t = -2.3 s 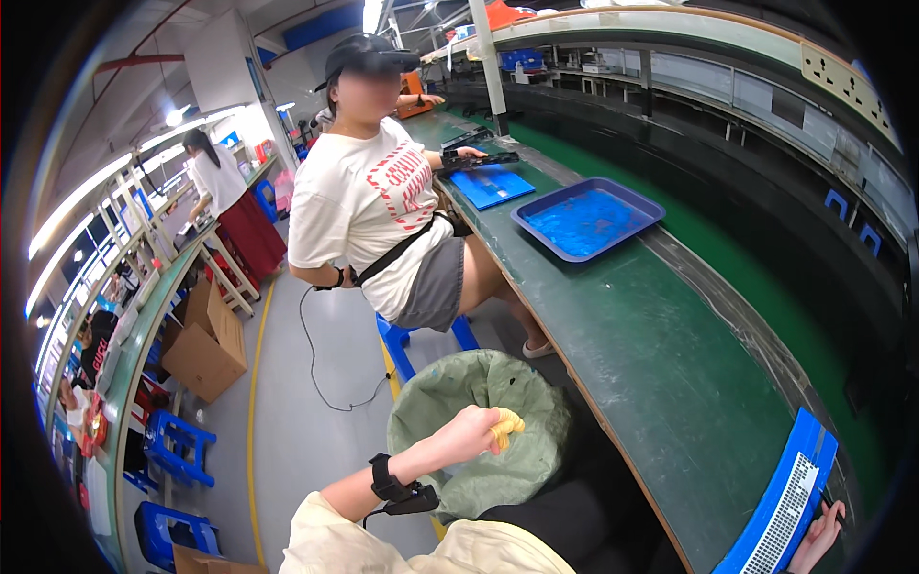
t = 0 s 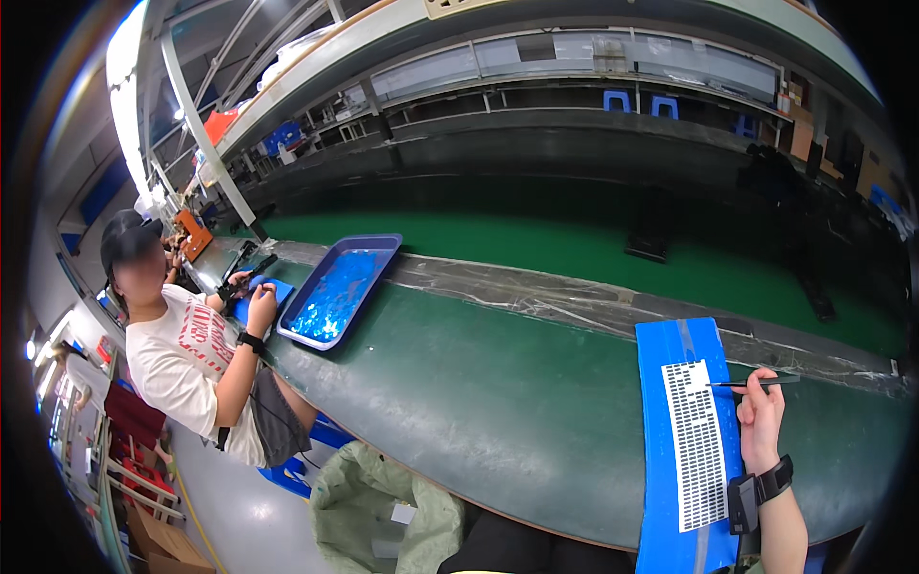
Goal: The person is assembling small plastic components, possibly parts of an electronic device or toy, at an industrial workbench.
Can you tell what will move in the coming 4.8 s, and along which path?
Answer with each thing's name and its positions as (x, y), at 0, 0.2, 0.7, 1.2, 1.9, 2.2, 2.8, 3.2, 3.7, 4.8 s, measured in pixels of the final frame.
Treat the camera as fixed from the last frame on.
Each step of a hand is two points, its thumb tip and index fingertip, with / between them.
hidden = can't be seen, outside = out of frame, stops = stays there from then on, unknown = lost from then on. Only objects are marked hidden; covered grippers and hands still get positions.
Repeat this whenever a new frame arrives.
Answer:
black tweezers: (755, 382) (761, 383) (759, 383) (758, 382) (759, 382) (761, 382) (761, 384) (759, 392) (752, 375) (668, 412)
black plastic device housing: (650, 230) (650, 230) (650, 230) (650, 230) (650, 230) (650, 230) (650, 230) (579, 213) (568, 398) (583, 435)
right hand: (759, 375)/(757, 374) (763, 374)/(762, 374) (760, 376)/(758, 374) (759, 373)/(759, 373) (762, 374)/(762, 374) (756, 376)/(756, 375) (755, 375)/(756, 373) (748, 387)/(753, 385) (756, 367)/(756, 364) (631, 425)/(642, 414)

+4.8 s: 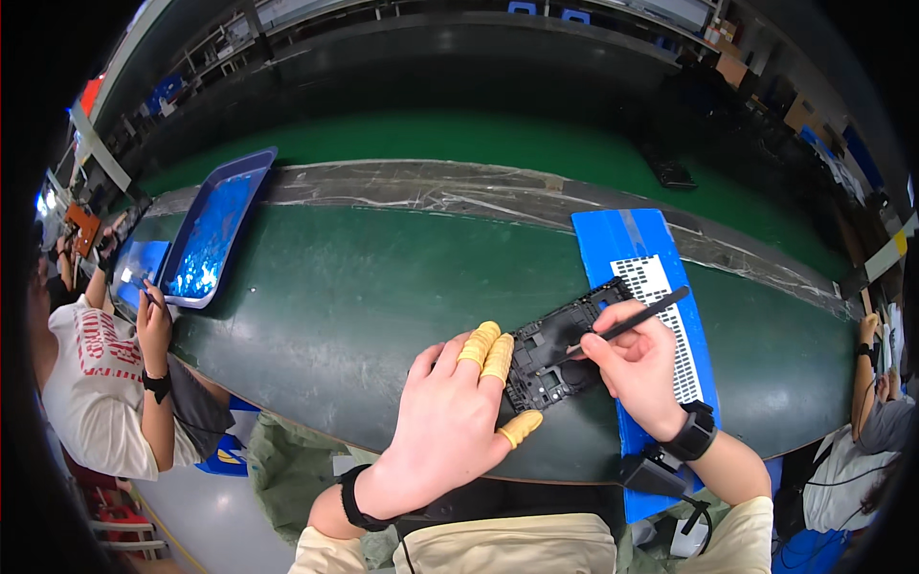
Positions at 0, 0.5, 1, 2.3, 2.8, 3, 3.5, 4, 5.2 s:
black tweezers: (632, 320) (625, 332) (625, 331) (717, 287) (703, 294) (707, 295) (709, 302) (707, 303) (718, 299)
black plastic device housing: (534, 362) (534, 333) hidden (591, 374) (492, 338) (391, 273) (404, 298) (429, 106) (392, 106)
black plastic device housing: (659, 152) (659, 152) (659, 152) (659, 152) (659, 152) (659, 152) (659, 152) (659, 152) (567, 315)
right hand: (587, 340)/(598, 325) (585, 351)/(596, 332) (584, 352)/(594, 334) (733, 276)/(727, 275) (686, 295)/(690, 291) (689, 298)/(692, 291) (695, 301)/(700, 295) (691, 304)/(698, 297) (730, 289)/(731, 279)

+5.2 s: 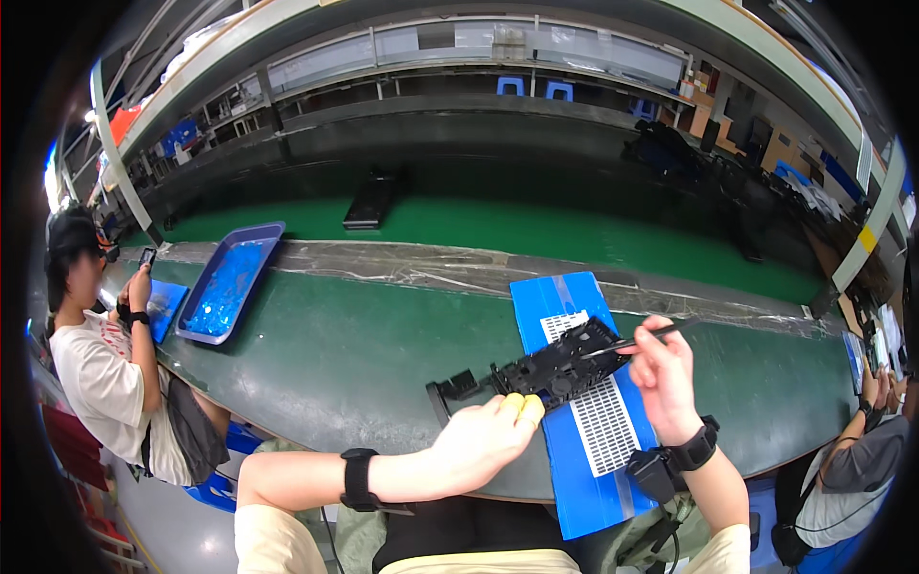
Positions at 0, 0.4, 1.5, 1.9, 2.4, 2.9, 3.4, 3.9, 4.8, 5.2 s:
black tweezers: (635, 340) (595, 347) (602, 358) (601, 357) (607, 352) (656, 317) (637, 318) (637, 320) (631, 329) (639, 321)
black plastic device housing: (531, 375) (530, 392) (540, 386) (541, 387) (542, 389) (536, 386) (370, 278) (362, 348) (449, 199) (440, 193)
left hand: (529, 428)/(530, 404) (510, 440)/(511, 367) (519, 434)/(521, 381) unknown
right hand: (644, 329)/(648, 322) (577, 353)/(584, 343) (573, 373)/(582, 359) (572, 371)/(581, 357) (593, 355)/(601, 344) (651, 306)/(650, 308) (623, 314)/(627, 313) (618, 318)/(625, 317) (621, 325)/(629, 319) (629, 319)/(636, 313)

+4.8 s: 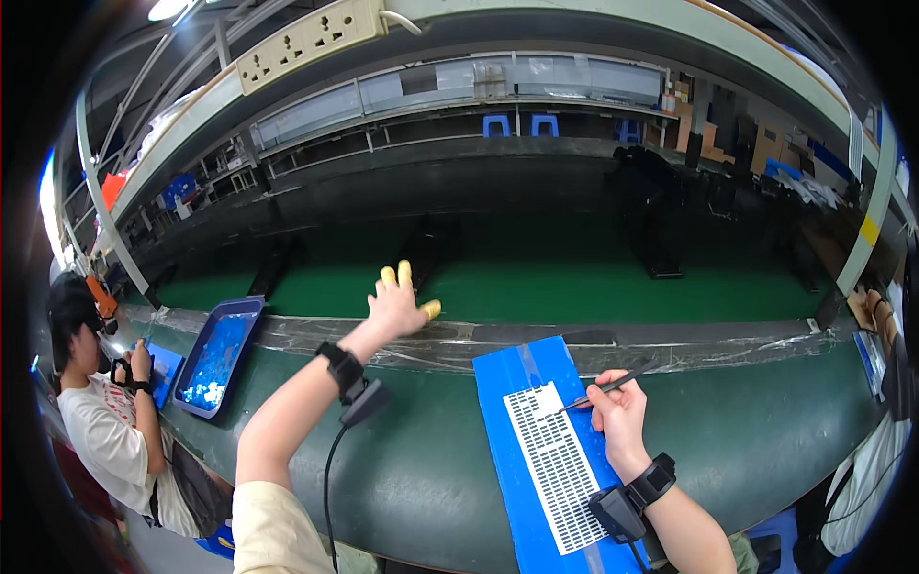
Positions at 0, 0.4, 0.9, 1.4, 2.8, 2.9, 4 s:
black tweezers: (603, 389) (614, 378) (621, 381) (621, 379) (618, 383) stops
black plastic device housing: (422, 258) (286, 267) stops
left hand: (434, 306)/(399, 261) (364, 380)/(387, 366) (358, 363)/(378, 357) (340, 341)/(353, 350) (316, 352)/(318, 344) stops
right hand: (592, 386)/(600, 378) (602, 377)/(610, 369) (614, 373)/(613, 368) stops

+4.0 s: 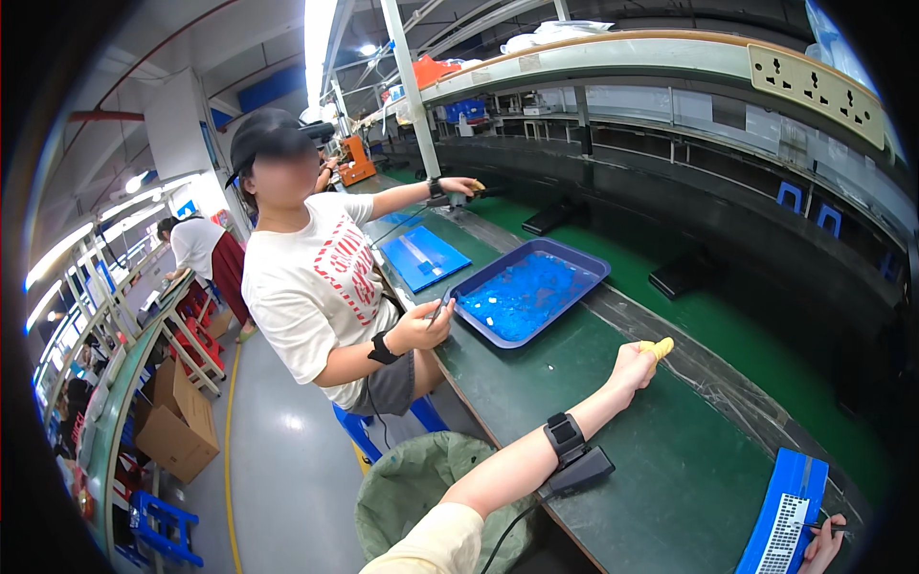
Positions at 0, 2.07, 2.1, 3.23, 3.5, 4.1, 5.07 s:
black tweezers: (826, 527) (822, 533) (822, 533) (834, 526) (811, 543) (792, 550) (791, 550)
black plastic device housing: (853, 380) (818, 347) (817, 348) (752, 544) (751, 550) (744, 547) (735, 550)
left hand: (652, 355)/(660, 355) (793, 336)/(812, 333) (793, 335)/(811, 334) outside/(768, 556) outside/(744, 522) outside/(736, 532) outside/(727, 535)
right hand: (831, 517)/(830, 515) (815, 529)/(822, 527) (814, 530)/(822, 527) (838, 517)/(842, 515) (803, 537)/(808, 532) (769, 552)/(782, 542) (771, 553)/(786, 541)

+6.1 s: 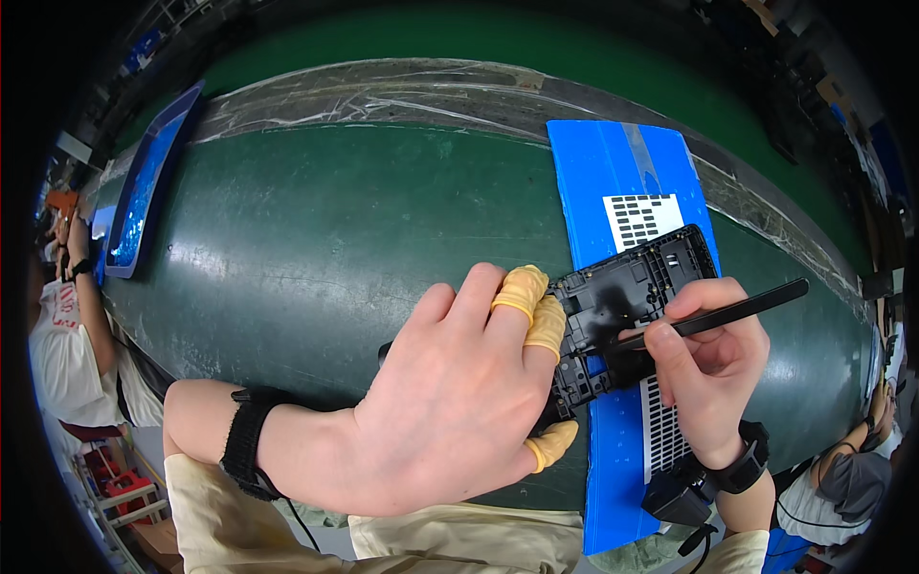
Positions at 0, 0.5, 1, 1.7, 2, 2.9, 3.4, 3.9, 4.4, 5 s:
black tweezers: (696, 324) (729, 293) (740, 274) hidden hidden (718, 279) (752, 252) (722, 197) (813, 211) (702, 213)
black plastic device housing: (573, 331) (658, 370) outside (213, 266) (247, 267) (310, 12) outside stops
left hand: (530, 433)/(523, 324) (547, 420)/(568, 348) (471, 446)/(436, 255) (350, 117)/(296, 13) (391, 149)/(319, 67) (385, 50)/(309, 25) (368, 343)/(383, 204) (510, 347)/(582, 205) (498, 353)/(608, 269) (496, 362)/(601, 297)
right hand: (650, 336)/(672, 305) (711, 287)/(725, 269) (723, 272)/(730, 253) (761, 249)/(754, 282) (740, 246)/(735, 270) (734, 264)/(730, 263) (753, 233)/(744, 248) (712, 183)/(708, 183) (831, 190)/(818, 196) (702, 204)/(702, 197)

